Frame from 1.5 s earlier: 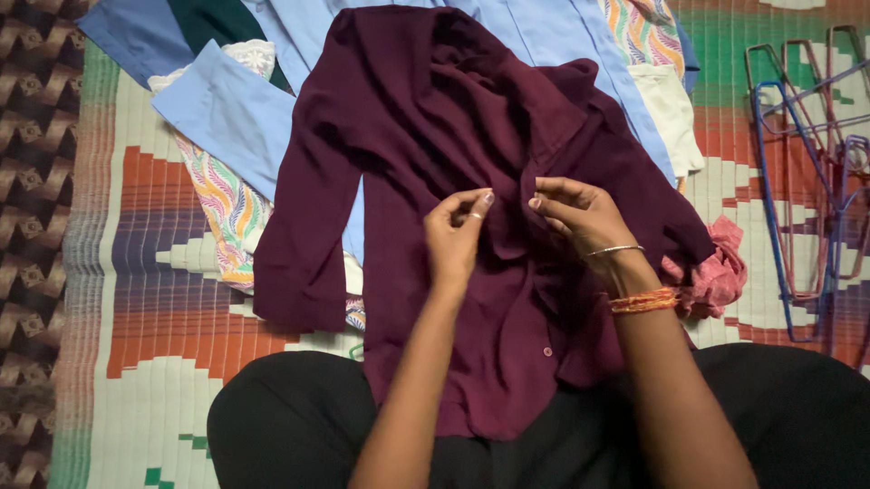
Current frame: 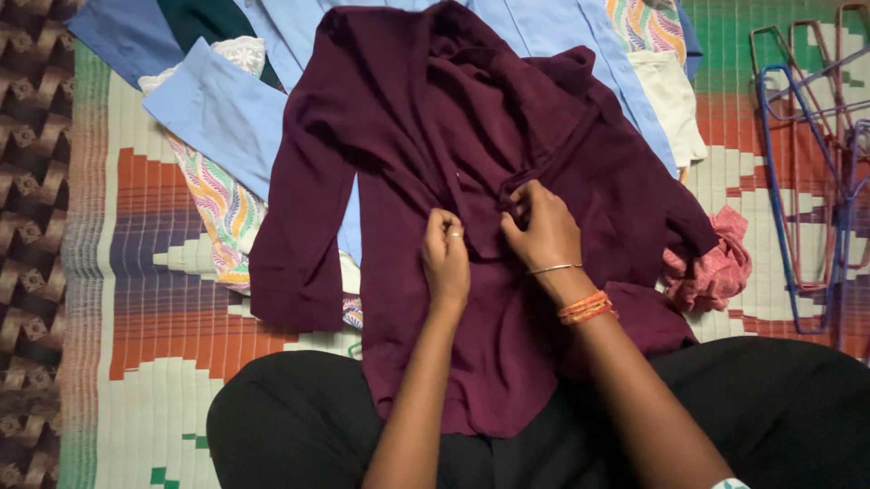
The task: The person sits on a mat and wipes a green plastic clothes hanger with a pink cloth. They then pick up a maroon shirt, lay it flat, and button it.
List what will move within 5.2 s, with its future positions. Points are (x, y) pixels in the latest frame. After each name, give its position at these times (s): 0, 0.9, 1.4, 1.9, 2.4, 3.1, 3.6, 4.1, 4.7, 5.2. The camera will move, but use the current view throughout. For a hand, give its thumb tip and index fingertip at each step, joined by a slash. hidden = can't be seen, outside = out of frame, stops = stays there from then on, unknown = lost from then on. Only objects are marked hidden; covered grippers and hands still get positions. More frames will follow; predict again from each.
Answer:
maroon shirt: (487, 217) (486, 229) (486, 218) (477, 219) (477, 223) (478, 226) (481, 238) stops
left hand: (459, 225)/(460, 228) (456, 215)/(442, 200) (436, 222)/(437, 213) (443, 209)/(440, 206) (424, 212)/(422, 199) (438, 228)/(418, 205) (409, 234)/(417, 224) (459, 236)/(449, 211) (476, 241)/(462, 216) (482, 248)/(477, 235)
right hand: (502, 218)/(519, 202) (539, 198)/(549, 181) (552, 123)/(574, 138) (513, 166)/(553, 142) (537, 176)/(576, 150) (509, 224)/(526, 229) (520, 224)/(514, 228) (499, 241)/(504, 233) (498, 234)/(498, 224) (499, 234)/(496, 225)

